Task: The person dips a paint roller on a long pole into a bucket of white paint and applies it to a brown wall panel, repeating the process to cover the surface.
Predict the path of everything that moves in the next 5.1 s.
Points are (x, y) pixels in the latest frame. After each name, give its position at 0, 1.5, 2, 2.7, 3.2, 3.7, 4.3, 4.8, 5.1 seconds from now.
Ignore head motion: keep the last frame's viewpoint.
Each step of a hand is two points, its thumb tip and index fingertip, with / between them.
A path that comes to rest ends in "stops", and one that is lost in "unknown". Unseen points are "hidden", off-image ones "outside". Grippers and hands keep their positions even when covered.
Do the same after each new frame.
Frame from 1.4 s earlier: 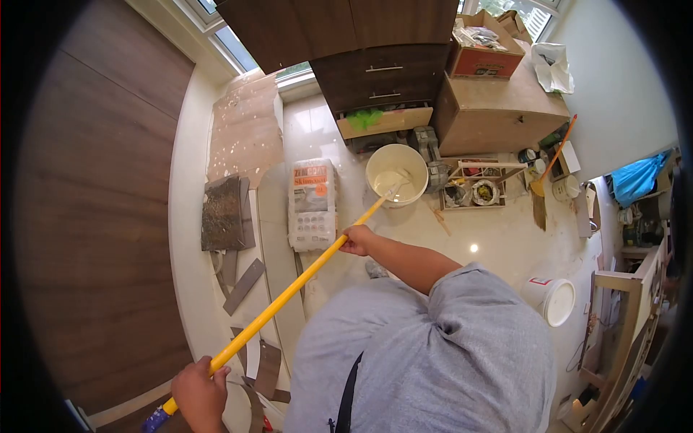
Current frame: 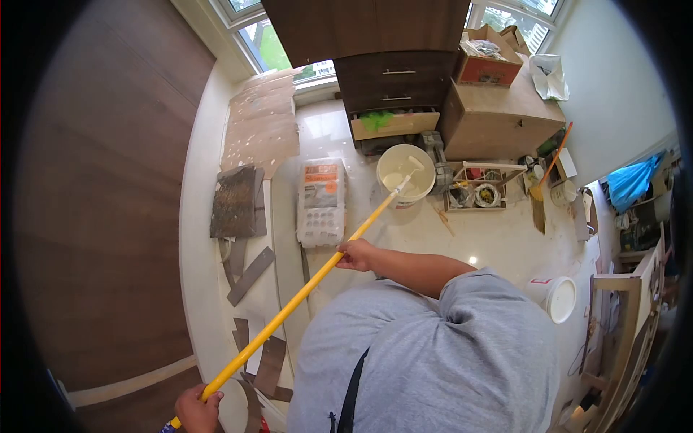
paint roller on long yellow pole: (314, 281) (311, 326) (201, 273) hidden hidden hidden hidden hidden hidden
left hand: (220, 393)/(208, 386) (235, 426)/(232, 425) unknown
right hand: (337, 246)/(337, 249) (319, 300)/(322, 296) unknown

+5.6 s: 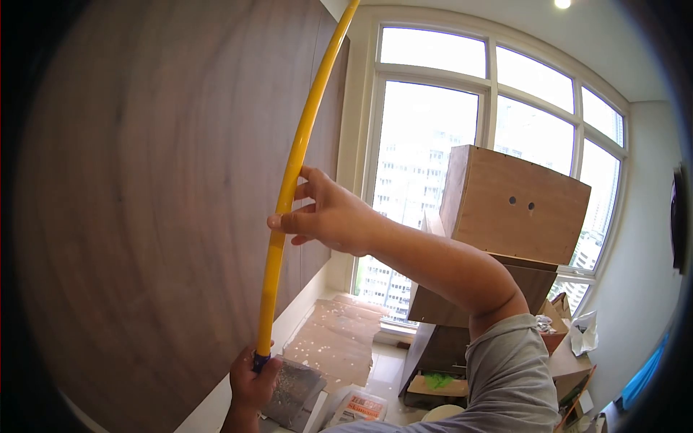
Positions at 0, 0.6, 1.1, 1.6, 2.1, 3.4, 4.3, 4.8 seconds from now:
paint roller on long yellow pole: (299, 146) (339, 127) (376, 120) (388, 114) (365, 126) (296, 127) (362, 105) (359, 109)
left hand: (279, 358)/(271, 346) (308, 312)/(301, 302) (353, 240)/(346, 245) (368, 213)/(363, 220) (341, 251)/(336, 247) (265, 331)/(262, 319) (335, 210)/(332, 217) (333, 213)/(329, 218)
right hand: (269, 221)/(293, 186) (309, 156)/(326, 149) (356, 125)/(359, 131) (368, 120)/(369, 125) (343, 140)/(352, 140) (262, 176)/(287, 155) (340, 115)/(343, 118) (336, 121)/(341, 123)

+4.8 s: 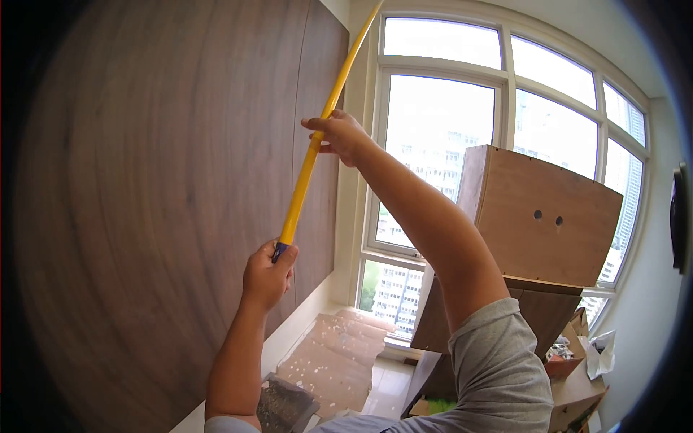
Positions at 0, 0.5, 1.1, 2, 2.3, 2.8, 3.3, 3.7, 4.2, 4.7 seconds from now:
paint roller on long yellow pole: (330, 104) (255, 138) (175, 176) (312, 110) (336, 100) (341, 109) (267, 136) (193, 172) (226, 162) (330, 137)
left hand: (295, 246)/(294, 252) (231, 332)/(232, 317) (188, 407)/(192, 389) (267, 263)/(269, 263) (294, 232)/(295, 239) (304, 248)/(303, 250) (233, 329)/(234, 318) (193, 392)/(195, 373) (217, 407)/(217, 387) (289, 337)/(288, 326)
right hand: (302, 121)/(314, 124) (211, 186)/(257, 155) (122, 287)/(183, 195) (283, 122)/(298, 119) (308, 112)/(318, 113) (312, 130)/(324, 126) (225, 202)/(263, 159) (146, 290)/(195, 195) (188, 280)/(233, 178) (305, 170)/(326, 136)

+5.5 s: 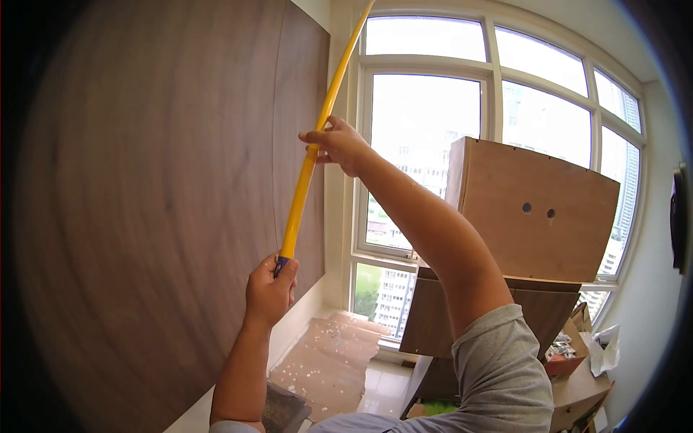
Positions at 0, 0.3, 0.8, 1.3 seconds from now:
paint roller on long yellow pole: (326, 113) (287, 121) (154, 162) (106, 309)
left hand: (295, 260)/(296, 262) (263, 315)/(264, 305) (189, 414)/(186, 389) outside
right hand: (299, 137)/(322, 125) (254, 170)/(292, 138) (102, 281)/(171, 185) unknown

